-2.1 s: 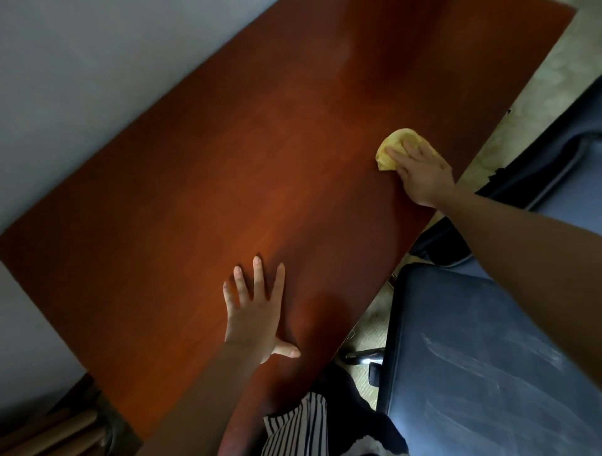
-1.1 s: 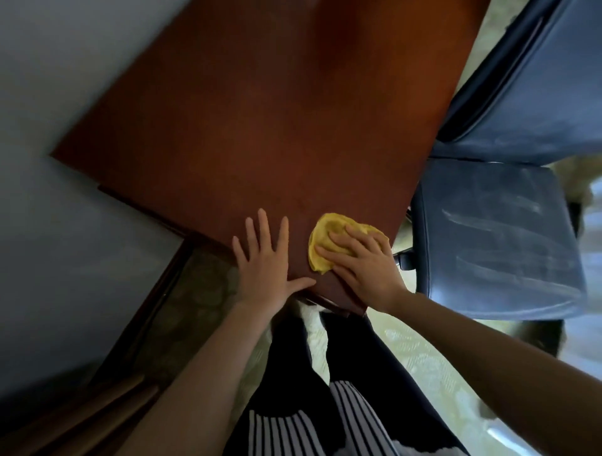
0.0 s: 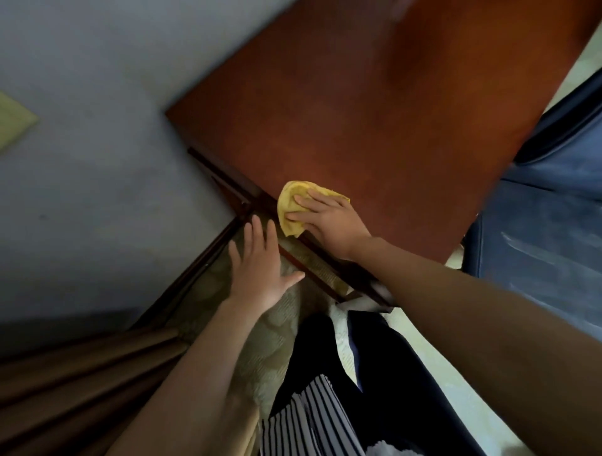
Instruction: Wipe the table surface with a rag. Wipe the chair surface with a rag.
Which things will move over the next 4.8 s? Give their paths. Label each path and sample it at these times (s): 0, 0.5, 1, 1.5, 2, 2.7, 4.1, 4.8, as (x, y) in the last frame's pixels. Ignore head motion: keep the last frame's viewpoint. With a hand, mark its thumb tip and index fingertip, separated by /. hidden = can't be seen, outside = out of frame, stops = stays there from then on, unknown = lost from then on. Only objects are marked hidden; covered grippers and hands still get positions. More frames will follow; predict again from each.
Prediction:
yellow rag: (303, 204) (423, 281) outside outside outside outside outside outside
black leather swivel chair: (555, 199) (555, 199) (555, 199) (555, 199) (555, 199) (555, 199) (553, 196) (531, 214)
left hand: (304, 267)/(267, 216) (414, 279)/(387, 232) outside outside outside outside (524, 323)/(497, 315) (574, 371)/(537, 357)
right hand: (302, 222)/(284, 212) (427, 296)/(406, 282) outside outside outside outside outside outside

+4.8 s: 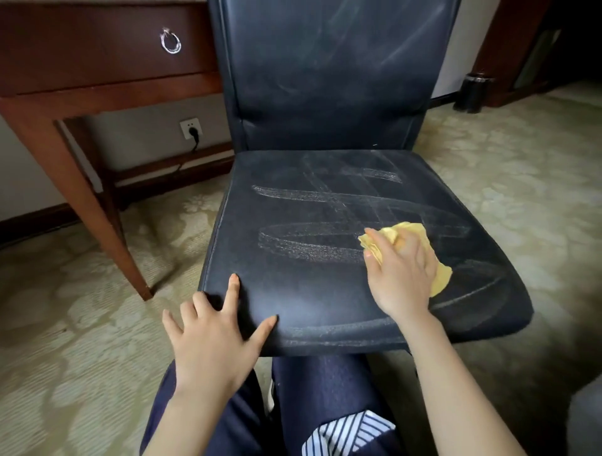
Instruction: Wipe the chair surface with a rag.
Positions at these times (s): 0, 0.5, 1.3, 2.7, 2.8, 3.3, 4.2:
yellow rag: (408, 252) (342, 296) (514, 255) (500, 241) (505, 245) (411, 292) (388, 333)
black leather swivel chair: (325, 162) (306, 166) (301, 167) (311, 165) (310, 165) (313, 164) (322, 166)
left hand: (268, 318)/(230, 294) (283, 296)/(270, 265) (287, 301)/(271, 272) (261, 289)/(257, 260) (260, 288)/(256, 260) (245, 281)/(250, 254) (234, 369)/(217, 303)
right hand: (369, 253)/(371, 229) (318, 319)/(309, 292) (497, 253)/(508, 238) (498, 237)/(496, 224) (494, 238)/(492, 224) (390, 296)/(383, 272) (394, 342)/(361, 345)

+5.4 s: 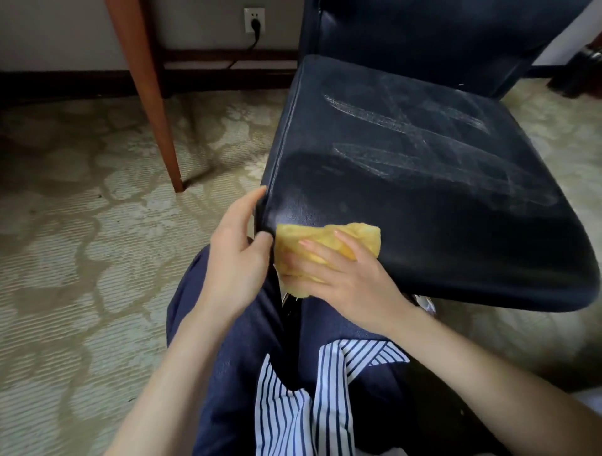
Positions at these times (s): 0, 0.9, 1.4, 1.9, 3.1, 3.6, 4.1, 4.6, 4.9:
yellow rag: (324, 252) (301, 161) (331, 229) (418, 247) (401, 195) (563, 220) (525, 206) (426, 189) (490, 241)
black leather swivel chair: (404, 94) (407, 96) (419, 96) (419, 90) (451, 75) (436, 65) (423, 76) (429, 73) (428, 74)
left hand: (262, 237)/(267, 187) (250, 244)/(242, 189) (293, 208)/(278, 169) (324, 239)/(296, 205) (325, 184)/(310, 183) (386, 183)/(362, 151) (385, 185)/(362, 155) (379, 178)/(358, 152) (377, 179)/(355, 152)
right hand: (316, 268)/(289, 268) (286, 176)/(261, 167) (312, 268)/(291, 257) (405, 269)/(382, 241) (378, 206)/(362, 183) (551, 216)/(540, 201) (498, 193)/(492, 176) (402, 198)/(388, 180) (462, 251)/(454, 227)

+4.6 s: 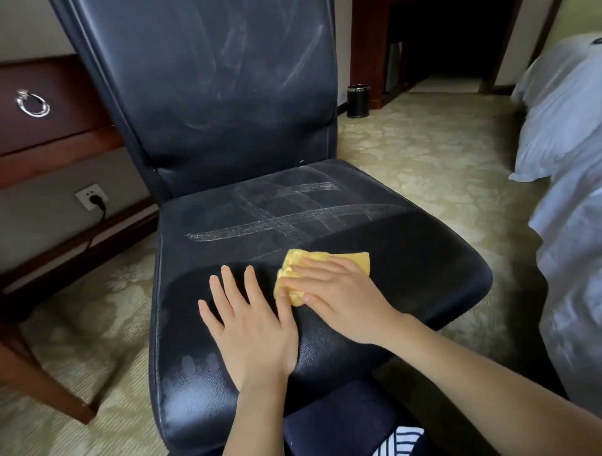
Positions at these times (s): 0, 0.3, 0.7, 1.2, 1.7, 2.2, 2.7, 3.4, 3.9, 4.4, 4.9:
yellow rag: (318, 271) (392, 277) (433, 237) (408, 206) (394, 287) (387, 232) (397, 207) (374, 304) (393, 216) (333, 258) (371, 286)
black leather swivel chair: (254, 190) (253, 191) (253, 192) (248, 194) (266, 187) (282, 182) (304, 179) (334, 185) stops
left hand: (276, 290)/(243, 276) (274, 292)/(241, 277) (276, 291)/(244, 279) (279, 292)/(248, 281) (259, 292)/(230, 273) (238, 288)/(220, 259) (200, 281)/(189, 248) (285, 285)/(248, 259) (275, 286)/(245, 260) (267, 288)/(245, 263) (261, 286)/(242, 264)
right hand: (306, 293)/(285, 282) (381, 299)/(362, 281) (416, 242)/(407, 225) (411, 205)/(405, 197) (378, 312)/(355, 290) (393, 241)/(373, 229) (400, 215)/(383, 205) (368, 328)/(343, 310) (387, 221)/(368, 220) (305, 270)/(282, 257) (366, 309)/(338, 289)

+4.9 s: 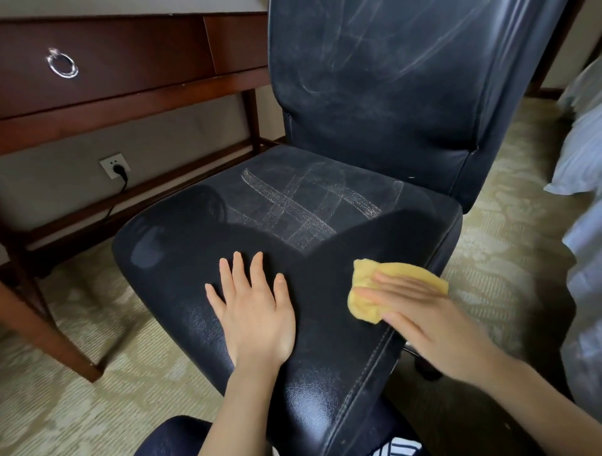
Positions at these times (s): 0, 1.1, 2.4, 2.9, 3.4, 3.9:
yellow rag: (389, 288) (396, 261) (359, 219) (328, 272) (383, 250) (312, 213)
left hand: (273, 273)/(256, 248) (277, 276)/(254, 250) (275, 277)/(255, 248) (262, 274)/(248, 243) (264, 275)/(245, 244) (267, 271)/(234, 243)
right hand: (381, 311)/(353, 286) (370, 275)/(345, 256) (328, 221)/(314, 213) (303, 297)/(271, 283) (366, 266)/(342, 249) (284, 219)/(271, 209)

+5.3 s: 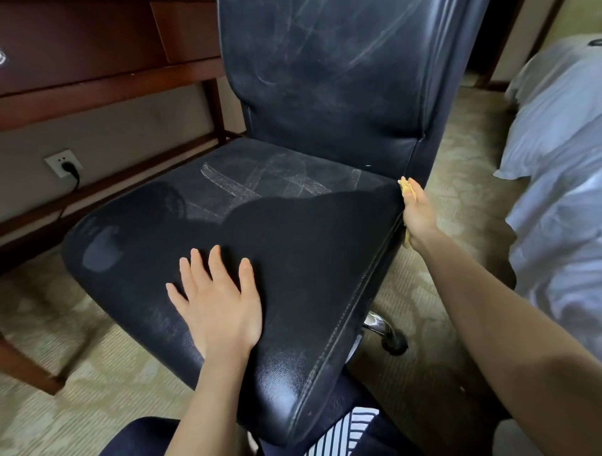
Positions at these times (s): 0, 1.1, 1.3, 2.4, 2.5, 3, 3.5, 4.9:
yellow rag: (406, 199) (307, 386) (336, 315) (257, 211) (246, 221) (289, 274) (391, 224) (254, 275)
black leather swivel chair: (315, 169) (319, 177) (319, 177) (271, 162) (267, 163) (267, 161) (247, 164) (188, 176)
left hand: (238, 260)/(213, 246) (228, 261)/(205, 246) (228, 262)/(205, 247) (296, 249)/(271, 236) (262, 261)/(254, 241) (175, 267)/(156, 248) (207, 295)/(184, 288) (200, 296)/(137, 289)
right hand: (404, 186)/(402, 180) (296, 403)/(276, 415) (331, 330)/(310, 322) (227, 220)/(215, 212) (218, 232)/(202, 221) (271, 304)/(246, 286) (371, 222)/(358, 211) (230, 306)/(201, 279)

